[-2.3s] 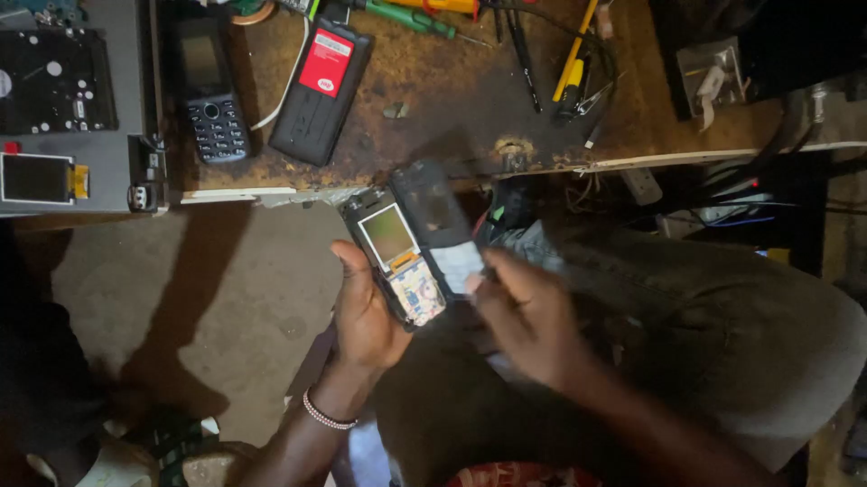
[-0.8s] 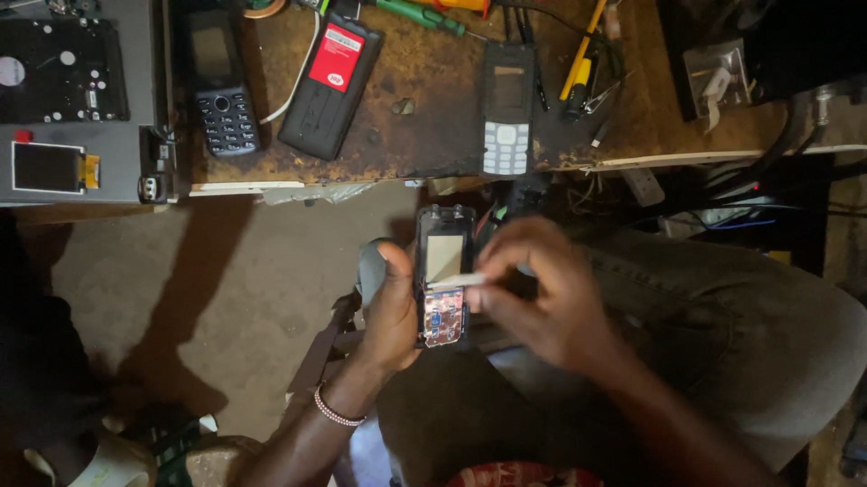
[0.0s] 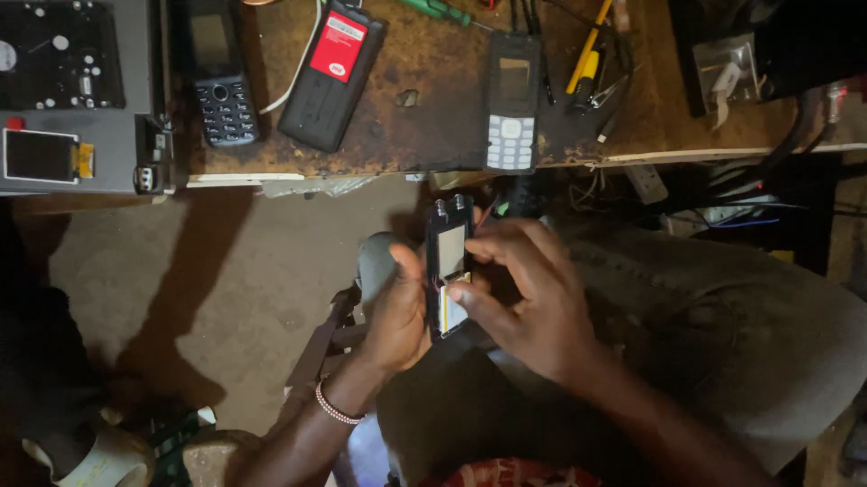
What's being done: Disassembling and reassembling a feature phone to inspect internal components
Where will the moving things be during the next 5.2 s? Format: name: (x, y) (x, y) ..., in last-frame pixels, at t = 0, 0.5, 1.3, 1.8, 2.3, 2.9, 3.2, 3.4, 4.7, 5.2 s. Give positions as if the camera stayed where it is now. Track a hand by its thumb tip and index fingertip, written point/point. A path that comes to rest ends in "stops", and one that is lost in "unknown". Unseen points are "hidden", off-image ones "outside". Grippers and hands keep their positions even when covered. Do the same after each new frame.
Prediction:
opened feature phone body: (451, 268) (461, 275) (466, 280) (466, 283) (462, 283) (463, 283) (463, 285) (461, 283) (452, 283) (445, 279)
black inner plate with beige pad: (451, 243) (462, 249) (470, 253) (471, 256) (467, 256) (463, 256) (464, 257) (463, 255) (457, 252) (448, 245)
left hand: (397, 249)/(474, 220) (432, 260)/(484, 243) (443, 265)/(479, 221) (447, 264)/(482, 230) (442, 263)/(484, 263) (443, 263)/(477, 272) (442, 257)/(491, 293) (441, 252)/(488, 254) (421, 245)/(491, 304) (415, 239)/(485, 292)
right hand: (454, 283)/(471, 248) (456, 281)/(468, 246) (472, 282)/(476, 235) (471, 283)/(475, 236) (482, 293)/(462, 258) (476, 290)/(474, 258) (481, 286)/(476, 256) (482, 286)/(472, 251) (488, 285)/(477, 254) (480, 292)/(461, 250)

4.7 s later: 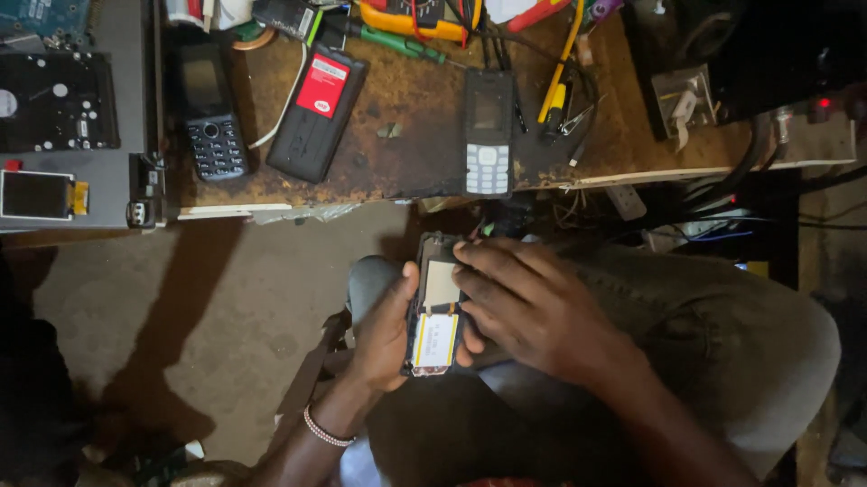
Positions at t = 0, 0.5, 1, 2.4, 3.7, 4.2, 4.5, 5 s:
opened feature phone body: (436, 304) (429, 301) (428, 301) (423, 301) stops
black inner plate with beige pad: (440, 275) (432, 268) stops
left hand: (407, 268)/(476, 324) (401, 263)/(469, 312) (399, 269)/(467, 304) (412, 309)/(447, 288) (415, 306)/(445, 284) (412, 307)/(444, 280) (413, 307)/(442, 279) (408, 302)/(444, 292)
right hand: (469, 306)/(458, 277) (461, 313)/(443, 273) (450, 319)/(439, 256) (435, 365)/(433, 280) (430, 342)/(434, 298) (427, 331)/(431, 296) (422, 333)/(428, 296) (438, 341)/(439, 293)

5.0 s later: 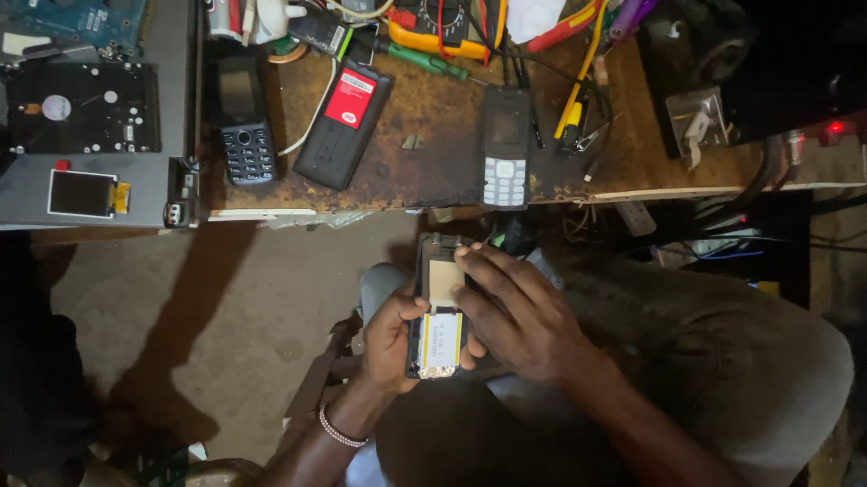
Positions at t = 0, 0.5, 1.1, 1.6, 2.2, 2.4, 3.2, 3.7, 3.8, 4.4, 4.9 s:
phone front cover with white keypad: (505, 147) (505, 147) (505, 147) (505, 147) (483, 160) (437, 155) stops
black tweezers: (507, 70) (507, 70) (507, 70) (507, 70) (507, 70) (507, 70) (514, 83) (631, 169) (612, 171) (568, 230) (564, 259)
left hand: (425, 307)/(460, 299) (399, 283)/(471, 293) (415, 276)/(471, 302) (412, 270)/(462, 247) (405, 262)/(469, 273) (412, 272)/(469, 290) (407, 274)/(455, 244) (409, 275)/(458, 249) (402, 267)/(477, 283) (393, 272)/(469, 283) (393, 287)/(463, 300)
right hand: (458, 344)/(459, 298) (467, 331)/(459, 289) (482, 313)/(463, 285) (533, 265)/(524, 235) (477, 212)/(501, 179) (459, 204)/(467, 158) (517, 86)/(523, 77) (679, 133)/(696, 124) (659, 127)/(667, 120) (527, 227)/(534, 209) (503, 261)/(515, 253)

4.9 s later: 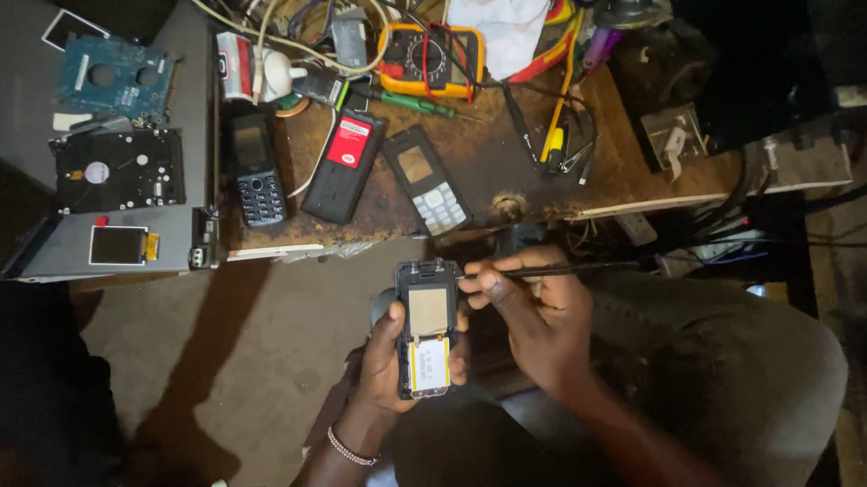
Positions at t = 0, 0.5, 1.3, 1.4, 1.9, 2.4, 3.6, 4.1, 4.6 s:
opened feature phone body: (427, 329) (428, 328) (415, 319) (413, 319) (425, 320) (436, 320) (438, 322) (438, 322) (454, 324)
black inner plate with beige pad: (428, 303) (430, 301) (412, 290) (413, 290) (426, 292) (435, 294) (473, 210) (476, 183) (476, 183)
black tweezers: (542, 271) (520, 256) (512, 156) (509, 142) (493, 130) stops
left hand: (395, 308)/(461, 316) (395, 304)/(467, 321) (383, 294)/(443, 298) (381, 295)/(445, 299) (394, 297)/(460, 310) (408, 298)/(466, 305) (405, 297)/(475, 309) (406, 296)/(469, 302) (427, 310)/(469, 298)
right hand: (490, 276)/(501, 269) (490, 263)/(495, 259) (502, 202)/(515, 182) (499, 177)/(519, 146) (467, 329)/(449, 268) (454, 323)/(453, 260) (482, 235)/(500, 186) (469, 254)/(462, 234) (458, 289)/(445, 256)

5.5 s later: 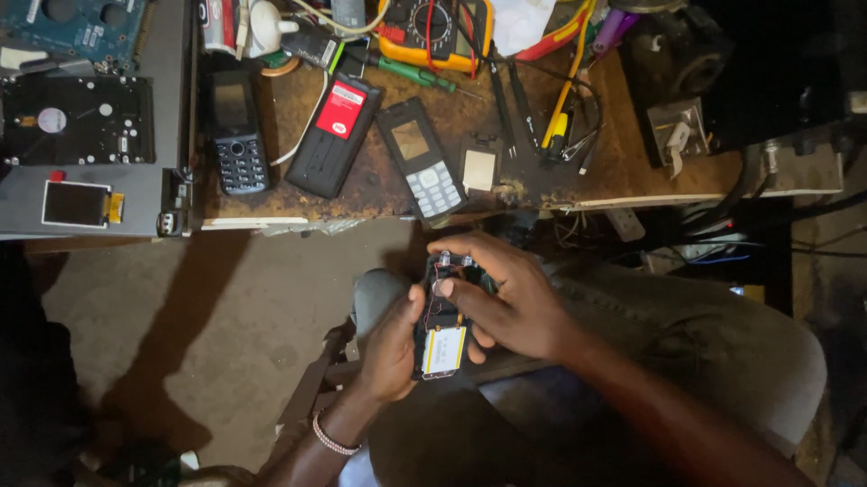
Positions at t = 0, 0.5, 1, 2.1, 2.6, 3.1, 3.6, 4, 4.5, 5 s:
black tweezers: (501, 108) (501, 108) (501, 108) (501, 108) (501, 108) (501, 108) (501, 108) (516, 107) (529, 139) (600, 105)
left hand: (417, 288)/(480, 317) (462, 323)/(475, 306) (451, 310)/(471, 295) (450, 298)/(475, 295) (449, 298)/(474, 287) (432, 288)/(465, 284) (417, 280)/(464, 292) (413, 284)/(474, 303) (391, 283)/(473, 303) (393, 282)/(476, 302)
right hand: (445, 285)/(430, 252) (442, 285)/(429, 254) (441, 290)/(432, 261) (448, 275)/(440, 271) (445, 276)/(439, 273) (513, 186)/(496, 173) (532, 165)/(534, 170) (523, 178)/(521, 167) (541, 185)/(549, 155) (561, 182)/(554, 195)

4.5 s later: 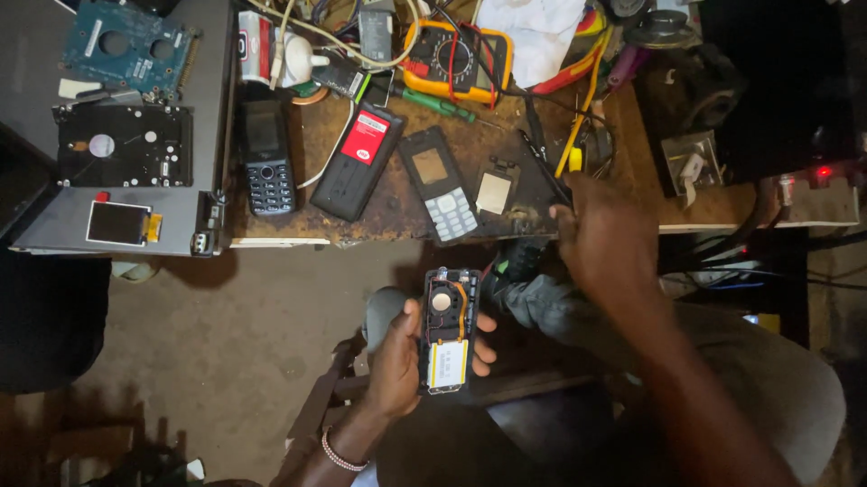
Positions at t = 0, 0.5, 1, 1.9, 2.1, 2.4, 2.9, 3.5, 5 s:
black tweezers: (546, 169) (617, 149) (498, 290) (505, 290) (505, 289) (499, 290) (497, 301) (496, 306) (478, 314)
left hand: (410, 304)/(488, 325) (412, 303)/(491, 324) (421, 307)/(481, 297) (428, 310)/(490, 331) (428, 310)/(483, 307) (419, 308)/(491, 330) (417, 308)/(467, 315) (430, 313)/(486, 306) (447, 332)/(469, 310)
right hand: (557, 211)/(565, 183) (579, 214)/(571, 225) (477, 300)/(462, 287) (474, 302)/(459, 291) (474, 299)/(460, 291) (476, 300)/(461, 291) (468, 317)/(454, 306) (469, 320)/(453, 310) (460, 332)/(445, 327)

